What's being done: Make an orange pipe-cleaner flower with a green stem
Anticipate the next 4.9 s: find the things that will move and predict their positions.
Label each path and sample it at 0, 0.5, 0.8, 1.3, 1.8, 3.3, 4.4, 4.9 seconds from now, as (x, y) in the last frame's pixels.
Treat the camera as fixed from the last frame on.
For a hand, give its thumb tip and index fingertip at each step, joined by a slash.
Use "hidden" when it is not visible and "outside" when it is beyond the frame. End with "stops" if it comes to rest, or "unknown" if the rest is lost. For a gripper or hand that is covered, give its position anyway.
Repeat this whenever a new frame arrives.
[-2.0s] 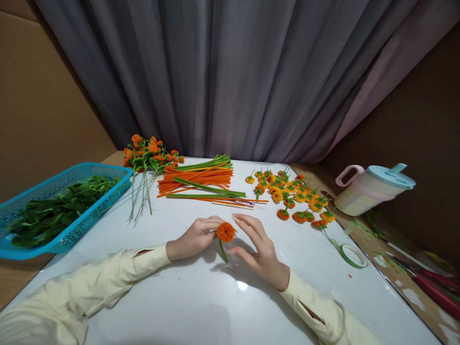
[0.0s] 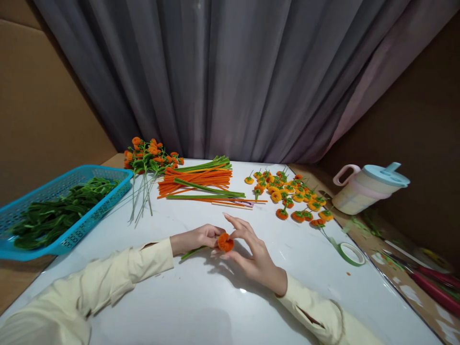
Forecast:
left hand: (227, 246)/(227, 249) (227, 237)/(232, 242) (232, 245)/(232, 248) (230, 247)/(232, 248) (227, 251)/(228, 251) (224, 238)/(235, 236) (231, 245)/(233, 244) (231, 250)/(233, 248)
right hand: (224, 253)/(227, 242) (229, 240)/(228, 238) (226, 246)/(230, 243) (227, 244)/(227, 244) (226, 248)/(222, 249) (234, 243)/(228, 239) (234, 245)/(228, 246) (228, 251)/(225, 245)

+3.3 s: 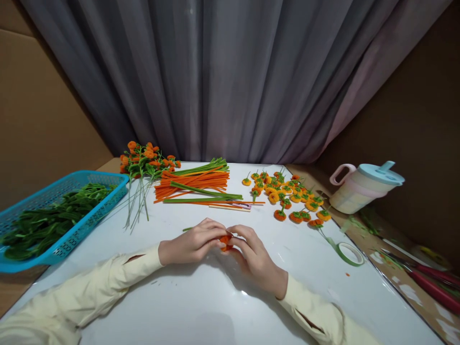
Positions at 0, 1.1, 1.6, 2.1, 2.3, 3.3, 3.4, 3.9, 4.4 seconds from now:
left hand: (221, 242)/(232, 239) (227, 249)/(230, 248) (228, 255)/(230, 252) (226, 233)/(223, 234) (224, 231)/(222, 235) (219, 244)/(226, 242) (219, 245)/(226, 244) (219, 248)/(228, 245) (220, 249)/(228, 245)
right hand: (230, 247)/(225, 243) (231, 249)/(225, 250) (225, 255)/(221, 250) (224, 245)/(226, 244) (227, 245)/(223, 241) (233, 241)/(227, 241) (232, 240)/(227, 241) (231, 242)/(227, 241) (230, 244)/(227, 241)

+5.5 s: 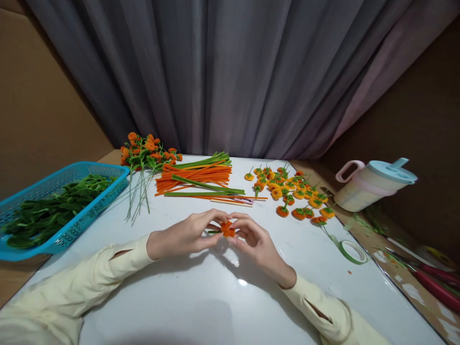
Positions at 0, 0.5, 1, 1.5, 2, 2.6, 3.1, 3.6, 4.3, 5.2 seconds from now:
orange pipe-cleaner flower with green stem: (227, 229) (229, 229) (232, 231) (233, 235) (234, 235) (234, 235) (233, 234) (231, 238) (229, 246) (225, 232)
left hand: (222, 237)/(232, 222) (225, 243)/(231, 223) (220, 239)/(236, 223) (222, 239)/(231, 232) (221, 240)/(231, 235) (217, 241)/(235, 236) (219, 240)/(231, 233) (211, 234)/(224, 240) (206, 235)/(221, 248) (211, 232)/(220, 234)
right hand: (231, 238)/(231, 231) (234, 238)/(237, 223) (237, 238)/(237, 223) (233, 243)/(233, 230) (233, 243)/(233, 230) (234, 243)/(233, 229) (232, 243)/(232, 230) (229, 247)/(229, 233) (227, 256)/(225, 243) (225, 241)/(223, 231)

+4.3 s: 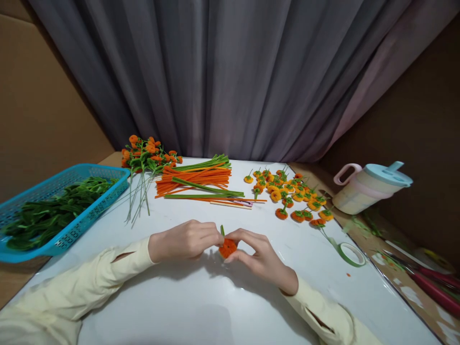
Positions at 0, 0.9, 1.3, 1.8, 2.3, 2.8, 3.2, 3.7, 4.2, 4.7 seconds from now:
orange pipe-cleaner flower with green stem: (228, 247) (224, 234) (224, 234) (225, 234) (225, 233) (226, 233) (225, 234) (225, 233) stops
left hand: (206, 237)/(220, 250) (211, 234)/(219, 236) (211, 236)/(221, 238) (211, 238)/(221, 237) (210, 235)/(220, 236) (216, 244)/(221, 236) (215, 238)/(221, 233) (214, 238)/(223, 231) (219, 229)/(221, 218) (224, 227)/(223, 229)
right hand: (226, 257)/(224, 244) (224, 243)/(222, 233) (224, 243)/(222, 227) (229, 242)/(221, 230) (228, 241)/(223, 229) (228, 243)/(227, 231) (233, 239)/(225, 229) (234, 239)/(225, 228) (238, 234)/(229, 223) (236, 236)/(228, 226)

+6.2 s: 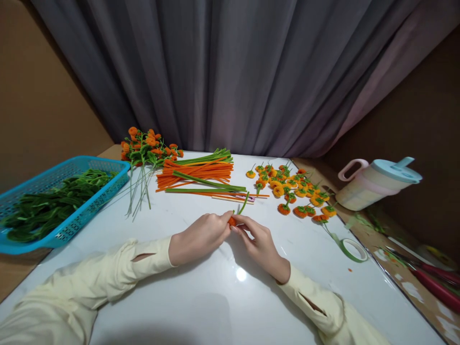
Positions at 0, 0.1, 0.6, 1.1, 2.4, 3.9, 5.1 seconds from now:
orange pipe-cleaner flower with green stem: (232, 220) (232, 220) (231, 228) (231, 233) (228, 231) (230, 229) (225, 226)
left hand: (227, 225)/(233, 224) (228, 223)/(234, 224) (223, 230)/(234, 227) (229, 229)/(238, 232) (229, 228)/(234, 232) (230, 224)/(235, 224) (230, 227)/(229, 224)
right hand: (236, 228)/(230, 219) (237, 228)/(232, 216) (242, 223)/(243, 222) (240, 233)/(233, 232) (239, 227)/(236, 229) (241, 198)/(238, 198) (251, 207)/(238, 198)

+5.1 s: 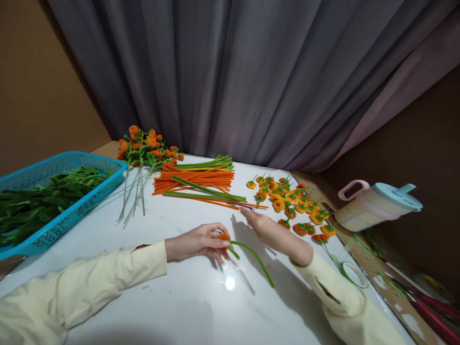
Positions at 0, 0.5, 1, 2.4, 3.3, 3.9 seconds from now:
orange pipe-cleaner flower with green stem: (224, 242) (226, 237) (223, 242) (226, 234) (224, 232) (226, 237)
small wooden stick: hidden (240, 239) (234, 239) (234, 225) (234, 225) (243, 221)
left hand: (230, 244)/(229, 240) (228, 232)/(229, 234) (227, 232)/(229, 243) (226, 227)/(232, 224) (225, 227)/(232, 227) (227, 230)/(233, 238)
right hand: (252, 222)/(239, 211) (249, 243)/(237, 244) (255, 249)/(239, 250) (232, 231)/(236, 243) (233, 218)/(237, 242) (241, 227)/(244, 239)

